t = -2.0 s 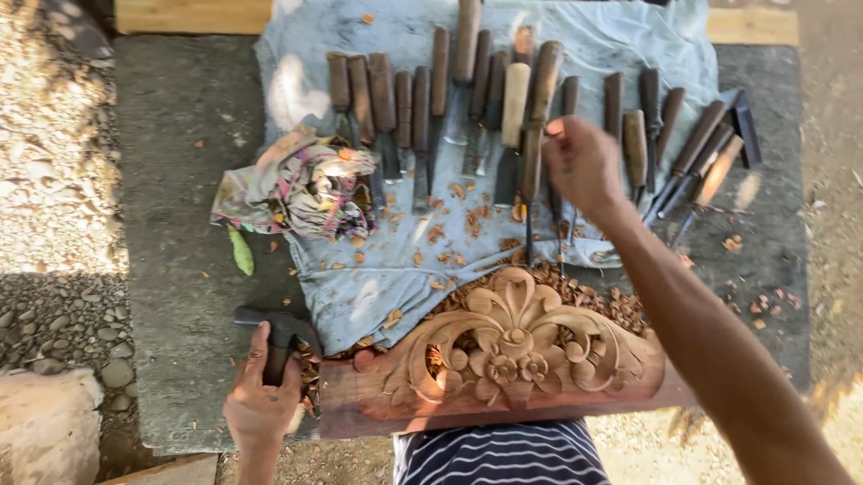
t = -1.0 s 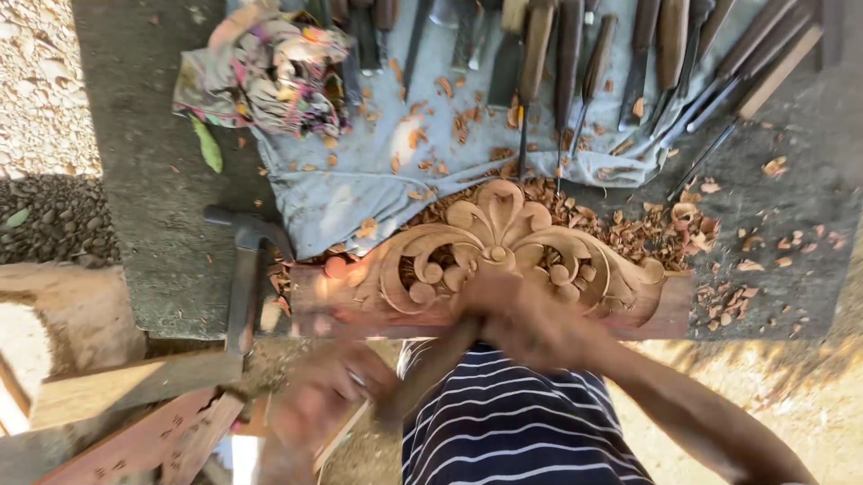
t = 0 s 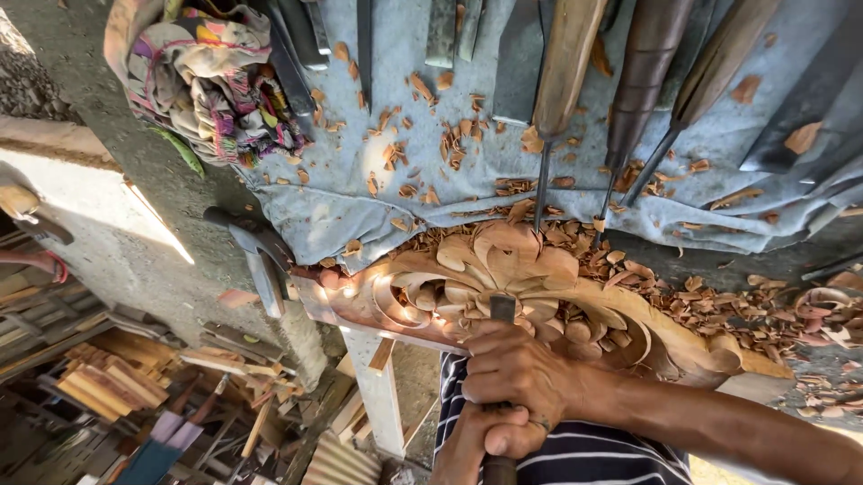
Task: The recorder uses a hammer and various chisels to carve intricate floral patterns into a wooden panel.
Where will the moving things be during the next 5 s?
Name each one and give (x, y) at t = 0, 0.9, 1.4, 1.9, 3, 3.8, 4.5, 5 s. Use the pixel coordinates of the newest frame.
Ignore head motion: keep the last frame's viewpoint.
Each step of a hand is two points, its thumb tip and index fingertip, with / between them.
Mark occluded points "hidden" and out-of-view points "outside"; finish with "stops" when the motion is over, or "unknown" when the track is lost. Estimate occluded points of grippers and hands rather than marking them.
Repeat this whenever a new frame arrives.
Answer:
flat chisel with dark brown handle: (500, 397) (512, 389) (482, 401) (498, 392) (500, 391) (504, 401) (409, 455) (367, 410)
left hand: (517, 455)/(515, 420) (529, 430)/(522, 407) (591, 479)/(588, 469) (511, 434)/(509, 424) (515, 445)/(508, 430) (520, 451)/(524, 426) (432, 468)/(448, 439) (373, 420)/(409, 405)
right hand: (490, 444)/(495, 402) (509, 424)/(500, 394) (487, 404)/(495, 384) (485, 444)/(503, 392) (483, 449)/(511, 400) (496, 436)/(507, 402) (536, 476)/(529, 427) (575, 447)/(582, 435)

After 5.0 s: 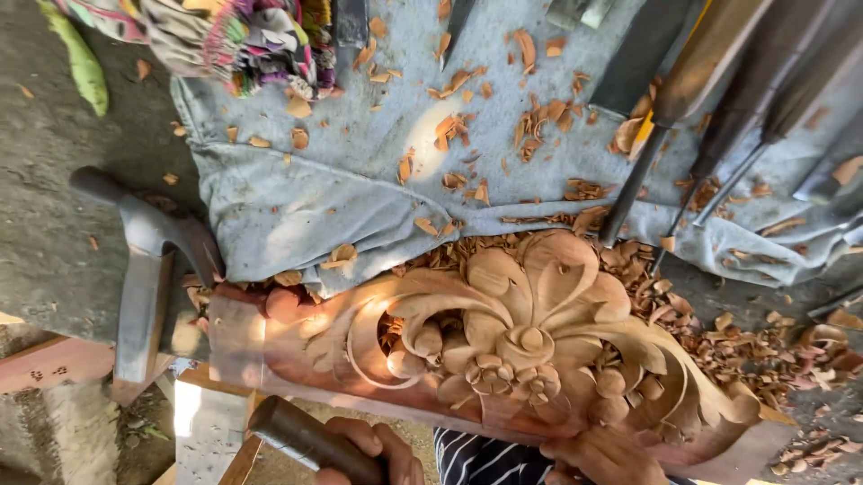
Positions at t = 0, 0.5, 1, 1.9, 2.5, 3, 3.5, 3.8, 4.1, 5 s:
claw hammer: (148, 249) (148, 249) (148, 249) (148, 249) (148, 249) (148, 249) (148, 249) (148, 249) (148, 249) (183, 159)
flat chisel with dark brown handle: (330, 451) (453, 319) (531, 271) (511, 300) (505, 277) (325, 399) (591, 164) outside outside outside
left hand: (322, 471)/(371, 441) (453, 333)/(491, 291) (519, 307)/(543, 256) (464, 332)/(505, 278) (488, 306)/(521, 262) (280, 391)/(339, 324) (559, 195)/(594, 101) (630, 71)/outside (387, 138)/(363, 62) (226, 175)/(180, 172)
right hand: (554, 465)/(560, 449) (649, 385)/(692, 356) (641, 369)/(694, 342) (645, 367)/(697, 345) (651, 361)/(704, 341) (656, 354)/(710, 333) (666, 363)/(724, 346) (663, 357)/(707, 346) (676, 343)/(707, 333) (691, 329)/(722, 326)

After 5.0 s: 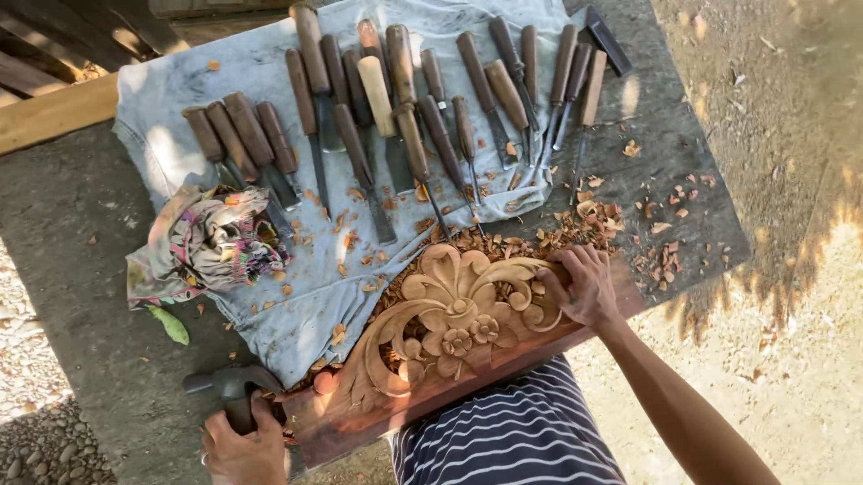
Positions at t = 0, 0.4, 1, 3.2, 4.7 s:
claw hammer: (236, 397) (197, 432) (217, 429) (213, 440) hidden
narrow gouge with dark handle: (511, 65) (511, 65) (511, 65) (511, 65) (540, 154)
wide chisel with thick brown handle: (317, 74) (317, 74) (317, 74) (317, 74) (309, 140)
left hand: (262, 401)/(234, 419) (222, 420)/(206, 411) (222, 422)/(247, 426) (255, 426)/(258, 430) (314, 60)/(304, 76)
right hand: (539, 271)/(553, 259) (537, 278)/(548, 263) (536, 277)/(548, 265) (528, 122)/(532, 114) (516, 252)/(509, 254)

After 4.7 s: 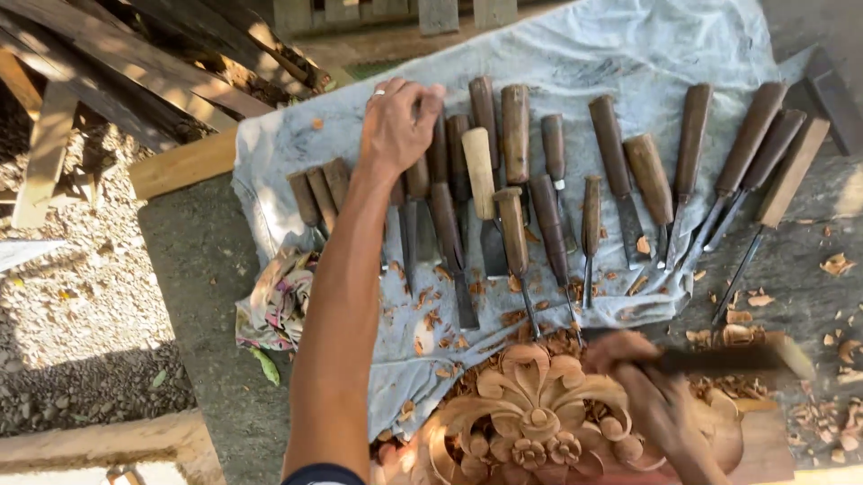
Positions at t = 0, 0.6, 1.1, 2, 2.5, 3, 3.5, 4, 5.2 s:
claw hammer: hidden hidden (296, 427) (301, 453) outside outside outside (702, 461) outside
narrow gouge with dark handle: (701, 361) (518, 237) (577, 180) outside (625, 437) (636, 422) hidden hidden (445, 480)
wide chisel with thick brown handle: (418, 168) (420, 233) (443, 270) stops
slim chisel with reddish-brown handle: (402, 209) (402, 249) (428, 271) stops
long gouge with light brown handle: (515, 249) (515, 249) (596, 193) (613, 318) (613, 318) (613, 318) (613, 318) (613, 318) hidden
left hand: (443, 89)/(430, 95) (438, 146)/(428, 153) (519, 138)/(497, 118) outside/(271, 481) outside outside/(531, 461) (715, 477)/(742, 439) (687, 450)/(685, 423) outside/(307, 463)
right hand: (618, 366)/(608, 368) (504, 275)/(537, 263) (580, 227)/(607, 230) (543, 468)/(560, 461) (565, 430)/(573, 425) (561, 437)/(570, 423) (559, 453)/(567, 426) (567, 453)/(577, 428) outside/(434, 481)

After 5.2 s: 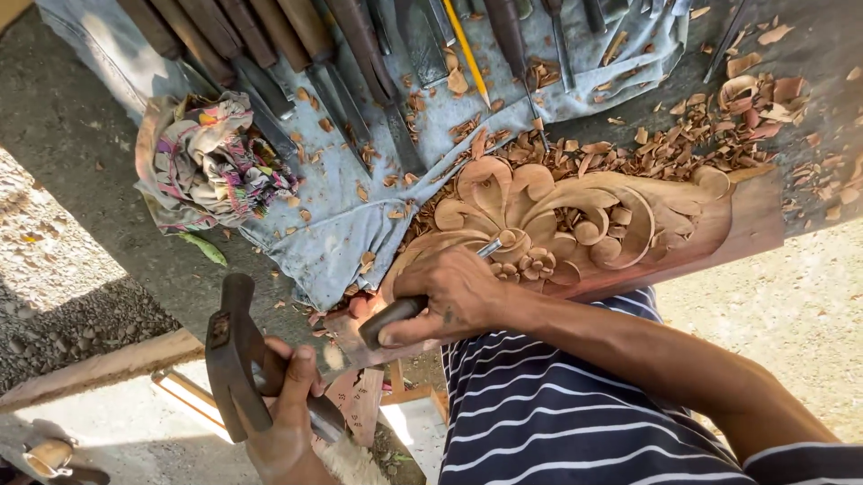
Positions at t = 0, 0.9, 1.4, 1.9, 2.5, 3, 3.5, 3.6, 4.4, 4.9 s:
claw hammer: (245, 366) (321, 365) (376, 333) (263, 315) (237, 289) (368, 222) (320, 229) (340, 229) (441, 169) (640, 89)
narrow gouge with dark handle: (411, 310) (415, 280) (430, 281) (419, 233) (428, 217) (432, 207) (451, 245) (496, 166) (540, 151) hidden
left hand: (304, 348)/(263, 337) (358, 337)/(348, 330) (374, 345)/(359, 334) (324, 306)/(300, 306) (322, 277)/(292, 268) (351, 255)/(350, 237) (345, 258)/(337, 248) (355, 254)/(341, 245) (416, 228)/(392, 203) (580, 120)/(577, 78)
right hand: (393, 340)/(413, 309) (395, 294)/(411, 274) (412, 318)/(426, 290) (388, 257)/(409, 229) (396, 228)/(413, 212) (404, 211)/(419, 198) (433, 266)/(452, 236) (490, 178)/(478, 175) (573, 169)/(517, 171) (598, 186)/(567, 132)

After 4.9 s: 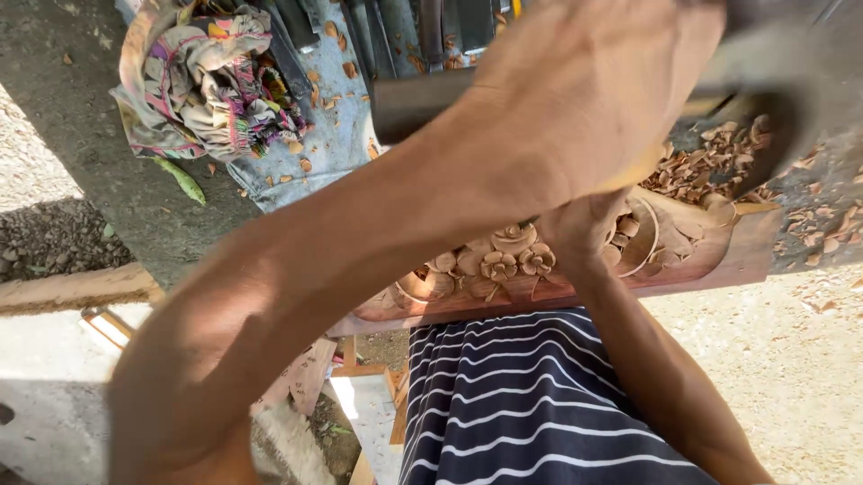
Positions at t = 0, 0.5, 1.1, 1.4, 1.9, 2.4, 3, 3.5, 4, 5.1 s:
claw hammer: (721, 81) (631, 138) (286, 447) (390, 469) (439, 468) outside (493, 464) (465, 474) (434, 484) (461, 470)
narrow gouge with dark handle: hidden hidden (468, 395) (519, 383) (529, 355) (508, 350) (532, 347) (472, 337) (475, 334) (546, 371)
left hand: (648, 104)/(655, 58) (581, 156)/(578, 111) (346, 421)/(327, 409) (427, 449)/(402, 449) (476, 447)/(457, 457) (521, 428)/(502, 450) (498, 422)/(491, 438) unknown
right hand: (625, 183)/(600, 124) (569, 182)/(578, 138) (455, 410)/(445, 382) (489, 415)/(518, 391) (496, 379)/(529, 364) (470, 353)/(520, 346) (508, 400)/(532, 366) (441, 333)/(467, 337) (442, 319)/(474, 330) (512, 390)/(539, 378)

